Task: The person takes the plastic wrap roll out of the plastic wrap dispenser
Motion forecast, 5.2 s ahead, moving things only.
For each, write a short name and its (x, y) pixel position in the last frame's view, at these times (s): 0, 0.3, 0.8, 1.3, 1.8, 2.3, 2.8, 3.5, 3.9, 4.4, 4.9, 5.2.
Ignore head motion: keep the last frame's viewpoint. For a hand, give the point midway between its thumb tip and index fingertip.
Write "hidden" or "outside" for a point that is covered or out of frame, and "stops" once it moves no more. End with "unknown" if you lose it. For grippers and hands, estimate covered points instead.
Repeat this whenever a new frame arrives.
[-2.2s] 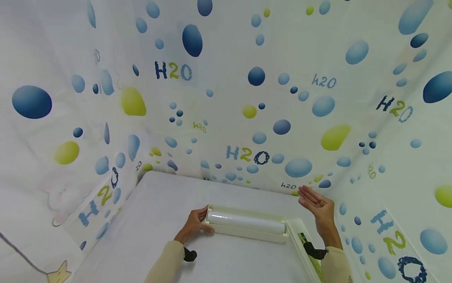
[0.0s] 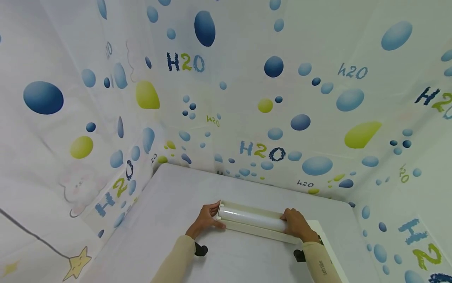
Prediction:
plastic wrap roll: (256, 219) (256, 219) (258, 219) (259, 216) (260, 211) (262, 207) (264, 202) (264, 196) (264, 193) stops
right hand: (276, 225) (276, 225) (280, 224) (282, 223) (283, 219) (285, 215) (286, 210) (286, 205) (285, 202) stops

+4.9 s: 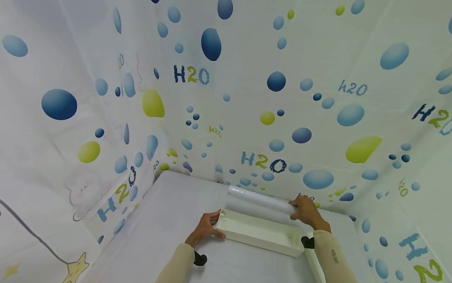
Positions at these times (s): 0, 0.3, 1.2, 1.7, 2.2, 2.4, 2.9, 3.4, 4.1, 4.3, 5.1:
plastic wrap roll: (264, 200) (264, 201) (263, 201) (262, 201) (262, 200) (262, 201) (261, 201) (260, 202) (259, 204) (259, 204) (259, 207)

